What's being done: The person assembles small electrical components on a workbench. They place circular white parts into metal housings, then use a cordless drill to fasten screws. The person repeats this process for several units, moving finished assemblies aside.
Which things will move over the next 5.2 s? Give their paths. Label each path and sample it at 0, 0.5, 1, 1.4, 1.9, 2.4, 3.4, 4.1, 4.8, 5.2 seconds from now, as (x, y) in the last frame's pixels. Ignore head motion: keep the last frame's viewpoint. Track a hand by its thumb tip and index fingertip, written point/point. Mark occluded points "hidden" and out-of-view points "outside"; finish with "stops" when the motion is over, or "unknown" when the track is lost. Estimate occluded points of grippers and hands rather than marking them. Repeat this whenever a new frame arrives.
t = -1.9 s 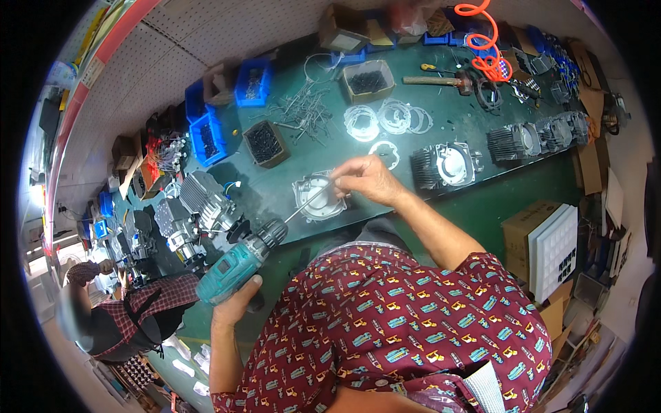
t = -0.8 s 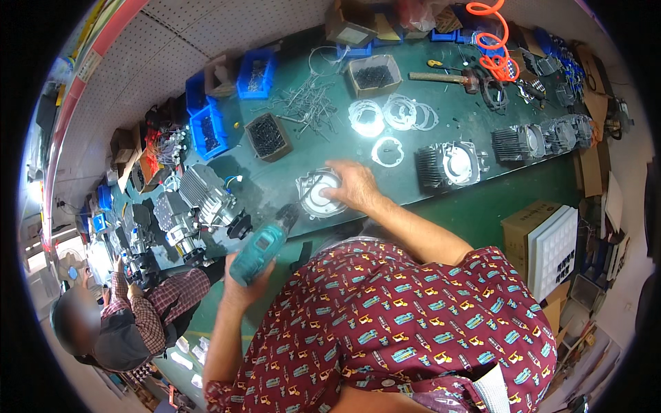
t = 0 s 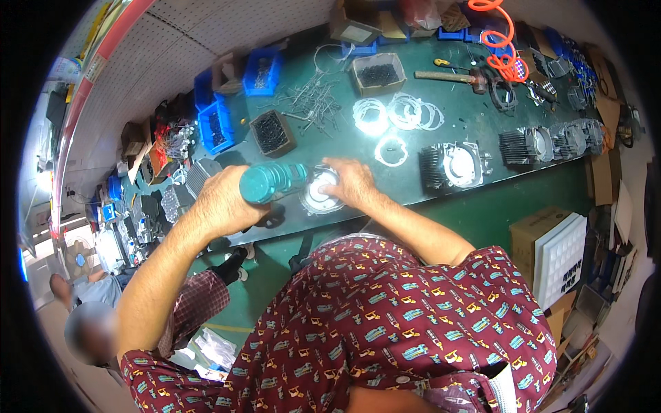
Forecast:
teal cordless drill: (273, 182) (246, 215) (260, 270) (256, 269) (247, 257) (233, 271) (260, 269) (289, 262) (286, 248) (259, 259)
small black screw: hidden hidden hidden (369, 69) (321, 155) (310, 176) hidden hidden hidden hidden
left hand: (271, 208)/(265, 190) (260, 240)/(253, 218) (280, 279)/(273, 269) (276, 274)/(269, 266) (269, 265)/(263, 250) (255, 281)/(251, 267) (276, 288)/(268, 268) (284, 282)/(279, 265) (291, 271)/(285, 257) (274, 283)/(266, 267)
right hand: (324, 191)/(326, 162) (344, 143)/(344, 129) (383, 84)/(386, 77) (370, 76)/(368, 68) (330, 149)/(323, 141) (318, 175)/(310, 159) (341, 209)/(311, 187) (340, 209)/(315, 188) (339, 212)/(315, 192) (336, 198)/(316, 178)

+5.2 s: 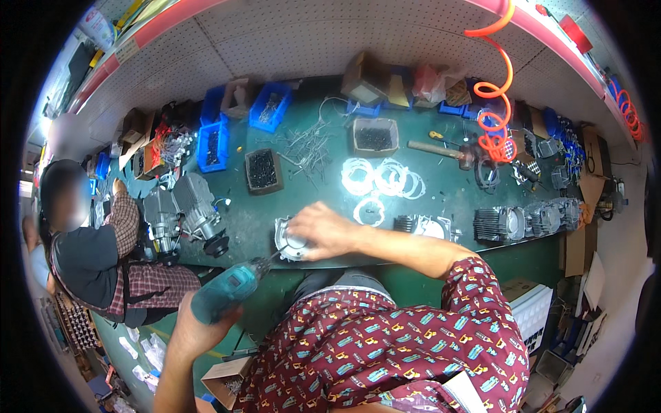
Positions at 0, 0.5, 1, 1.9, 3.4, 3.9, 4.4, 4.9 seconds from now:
teal cordless drill: (229, 289) (231, 308) (229, 304) (228, 299) (232, 299) (231, 257) (235, 255) (209, 256)
small black screw: hidden hidden (368, 138) (302, 207) hidden hidden hidden hidden
left hand: (240, 314)/(235, 298) (252, 320)/(244, 310) (249, 313)/(242, 304) (249, 307)/(243, 295) (243, 315)/(237, 301) (233, 279)/(229, 266) (236, 275)/(233, 261) (229, 280)/(228, 259)
right hand: (310, 248)/(296, 226) (372, 147)/(380, 140) (371, 136)/(370, 135) (310, 198)/(305, 193) (307, 226)/(309, 211) (308, 227)/(303, 217) (307, 227)/(302, 218) (326, 188)/(325, 187)

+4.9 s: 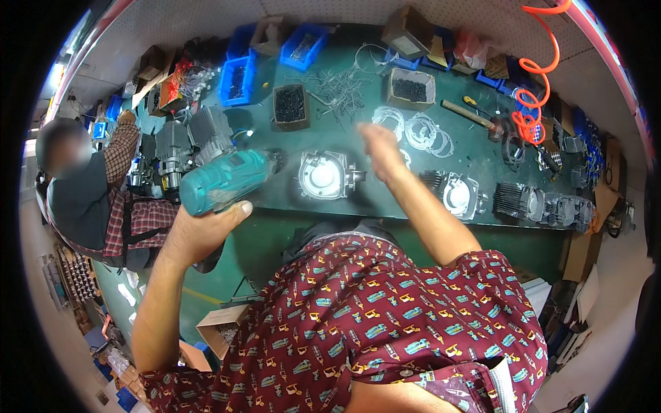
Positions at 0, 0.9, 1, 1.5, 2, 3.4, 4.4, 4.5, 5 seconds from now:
teal cordless drill: (227, 181) (251, 223) (250, 223) (233, 233) (254, 241) (302, 209) (270, 252) (271, 259) (272, 265)
small black screw: hidden (346, 158) (346, 158) (343, 162) (337, 180) hidden hidden hidden hidden
left hand: (246, 209)/(248, 186) (271, 244)/(269, 229) (270, 243)/(269, 229) (255, 250)/(255, 237) (268, 258)/(262, 246) (302, 233)/(293, 221) (293, 265)/(284, 255) (295, 272)/(285, 262) (298, 274)/(288, 264)
right hand: (357, 129)/(354, 129) (359, 151)/(355, 147) (359, 150)/(355, 149) (350, 153)/(344, 149) (347, 168)/(349, 148) (336, 171)/(332, 153) (394, 99)/(399, 94) (389, 101)/(395, 93) (401, 81)/(399, 84)

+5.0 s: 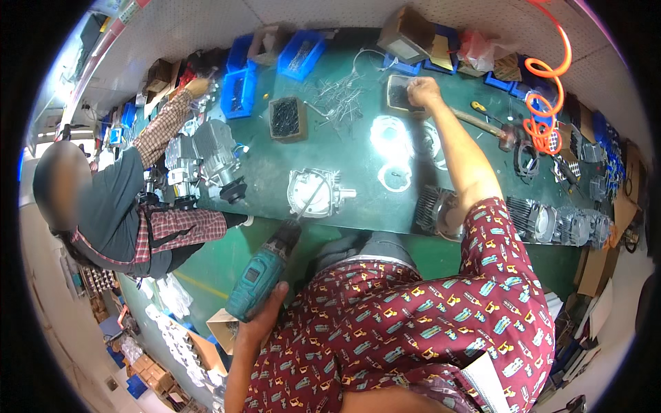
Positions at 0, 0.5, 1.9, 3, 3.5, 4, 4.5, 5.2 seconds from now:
teal cordless drill: (260, 277) (268, 270) (358, 280) (455, 192) (463, 201) (396, 252) (363, 274) (396, 268)
left hand: (283, 288)/(276, 277) (285, 285)/(281, 270) (377, 296)/(376, 274) (442, 219)/(441, 198) (456, 233)/(454, 210) (413, 279)/(404, 252) (384, 295)/(378, 273) (391, 284)/(388, 265)
right hand: (406, 87)/(404, 89) (419, 199)/(415, 187) (474, 213)/(468, 211) (456, 205)/(451, 193) (454, 205)/(452, 192) (488, 201)/(482, 192) (476, 213)/(469, 205) (461, 191)/(461, 185)

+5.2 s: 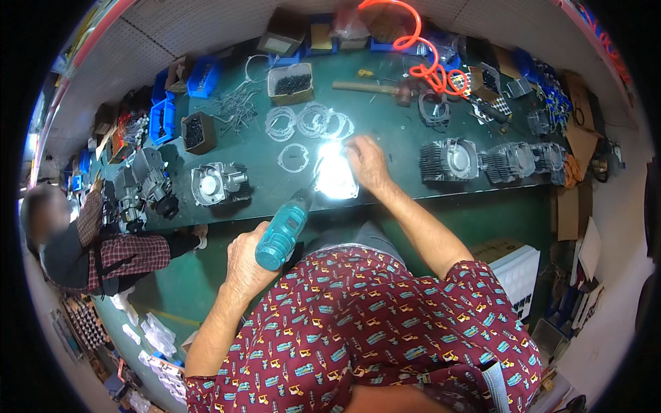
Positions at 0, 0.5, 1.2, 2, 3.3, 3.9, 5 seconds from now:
teal cordless drill: (283, 233) (282, 124) (271, 206) (260, 198) (254, 232) (241, 234) (287, 229)
left hand: (282, 251)/(274, 231) (275, 160)/(277, 135) (278, 230)/(269, 215) (278, 226)/(276, 203) (283, 246)/(273, 229) (267, 253)/(266, 239) (284, 249)/(276, 229)
right hand: (349, 151)/(349, 146) (343, 154)/(341, 148) (340, 156)/(340, 151) (344, 153)/(345, 147) (360, 150)/(353, 145) (359, 159)/(348, 159) (340, 162)/(337, 153)

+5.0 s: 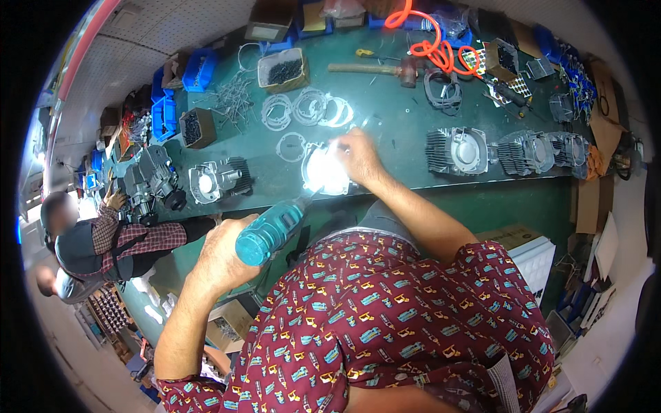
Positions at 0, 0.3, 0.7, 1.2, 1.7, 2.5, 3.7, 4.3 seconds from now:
teal cordless drill: (271, 232) (275, 231) (283, 234) (247, 235) (245, 232) (239, 240) (249, 215) (254, 184)
left hand: (268, 252)/(261, 232) (270, 252)/(264, 231) (275, 252)/(268, 234) (273, 252)/(263, 232) (273, 246)/(266, 225) (265, 253)/(258, 233) (262, 236)/(259, 216) (258, 209)/(255, 193)
right hand: (336, 152)/(332, 143) (335, 154)/(332, 147) (334, 154)/(331, 148) (360, 129)/(351, 120) (355, 128)/(349, 127) (338, 138)/(342, 146) (343, 157)/(334, 144) (340, 158)/(330, 148)

